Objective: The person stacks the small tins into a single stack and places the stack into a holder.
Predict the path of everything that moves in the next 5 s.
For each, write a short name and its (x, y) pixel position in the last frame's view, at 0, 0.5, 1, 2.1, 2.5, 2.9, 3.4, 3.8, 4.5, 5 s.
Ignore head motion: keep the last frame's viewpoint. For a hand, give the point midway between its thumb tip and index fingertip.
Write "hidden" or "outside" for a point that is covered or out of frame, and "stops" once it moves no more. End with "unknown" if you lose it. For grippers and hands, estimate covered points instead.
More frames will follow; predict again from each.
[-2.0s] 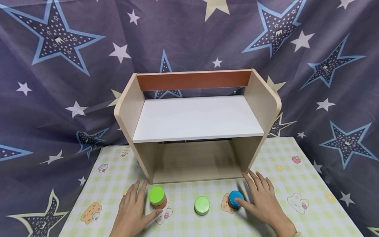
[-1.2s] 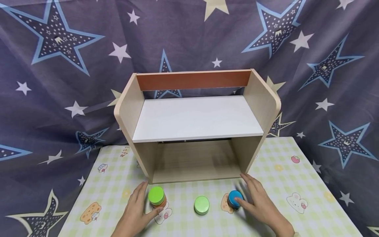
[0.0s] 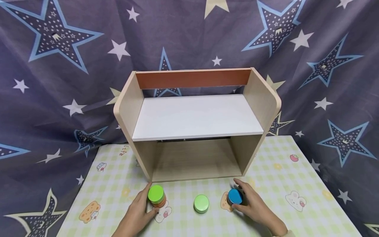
blue round tin: (235, 197) (235, 198) (235, 197) (231, 194) (221, 191) (213, 189) (202, 189) (193, 187) (176, 188) (166, 189)
right hand: (227, 191) (228, 192) (228, 192) (224, 190) (214, 187) (206, 185) (196, 185) (186, 183) (169, 184) (160, 185)

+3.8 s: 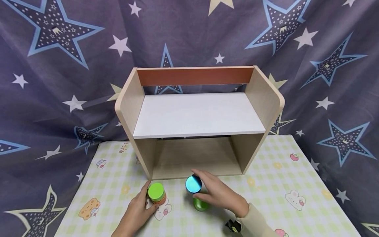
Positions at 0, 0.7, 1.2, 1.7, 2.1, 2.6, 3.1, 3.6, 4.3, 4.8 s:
blue round tin: (194, 185) (177, 186) (167, 186) (159, 188) (155, 189) stops
right hand: (187, 182) (170, 182) (160, 183) (153, 184) (149, 184) (148, 185) (148, 185) (160, 183) (177, 184) (186, 185)

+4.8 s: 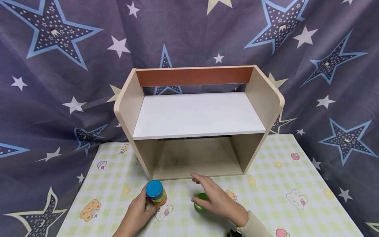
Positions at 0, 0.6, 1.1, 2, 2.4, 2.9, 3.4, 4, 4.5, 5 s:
green round tin: (201, 201) (201, 201) (201, 201) (202, 202) (203, 201) (204, 200) (203, 198) (201, 196) (198, 194) (193, 191)
right hand: (186, 185) (193, 189) (195, 192) (196, 197) (196, 198) (196, 197) (196, 195) (195, 193) (192, 191) (186, 188)

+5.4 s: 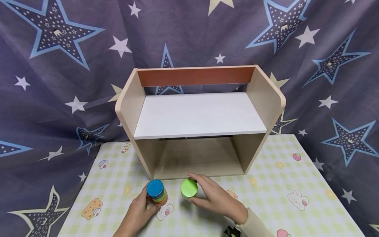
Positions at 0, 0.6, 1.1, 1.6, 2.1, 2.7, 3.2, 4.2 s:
green round tin: (189, 188) (181, 185) (171, 184) (161, 184) (154, 185) stops
right hand: (183, 185) (175, 182) (166, 180) (155, 180) (147, 181) (146, 181) (145, 181) (155, 181)

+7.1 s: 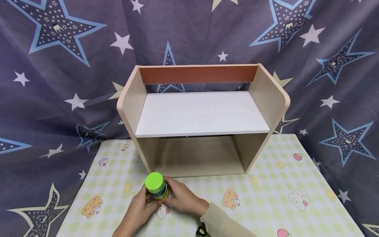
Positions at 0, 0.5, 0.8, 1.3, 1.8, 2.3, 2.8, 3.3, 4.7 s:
blue round tin: (159, 191) (164, 189) (168, 188) (176, 187) (187, 185) (195, 184) (200, 185) (201, 184) (203, 173)
green round tin: (155, 182) (161, 180) (165, 178) (175, 176) (186, 174) (195, 174) (200, 174) (201, 173) (203, 160)
green round tin: (161, 196) (166, 193) (170, 192) (178, 191) (188, 189) (195, 189) (200, 189) (201, 189) (203, 179)
orange round tin: (163, 199) (168, 196) (172, 195) (179, 194) (188, 193) (196, 192) (200, 193) (201, 193) (202, 185)
left hand: (155, 191) (160, 189) (165, 188) (173, 184) (183, 181) (190, 180) (195, 180) (196, 180) (197, 171)
right hand: (157, 187) (162, 185) (166, 184) (174, 183) (184, 182) (192, 182) (197, 183) (198, 182) (201, 172)

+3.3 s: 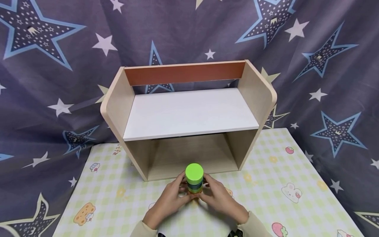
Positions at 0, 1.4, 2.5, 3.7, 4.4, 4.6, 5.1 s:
blue round tin: (195, 184) (196, 173) (195, 162) (195, 150) (194, 142) (193, 138) (194, 127)
green round tin: (194, 173) (195, 160) (194, 148) (194, 133) (193, 123) (192, 119) (192, 107)
green round tin: (195, 189) (196, 179) (195, 170) (195, 159) (194, 152) (194, 148) (195, 139)
orange round tin: (195, 193) (196, 185) (196, 176) (196, 166) (195, 160) (195, 157) (195, 150)
left hand: (190, 181) (189, 171) (187, 163) (187, 153) (186, 147) (185, 144) (186, 136)
right hand: (191, 183) (194, 173) (194, 164) (194, 153) (194, 147) (194, 144) (196, 136)

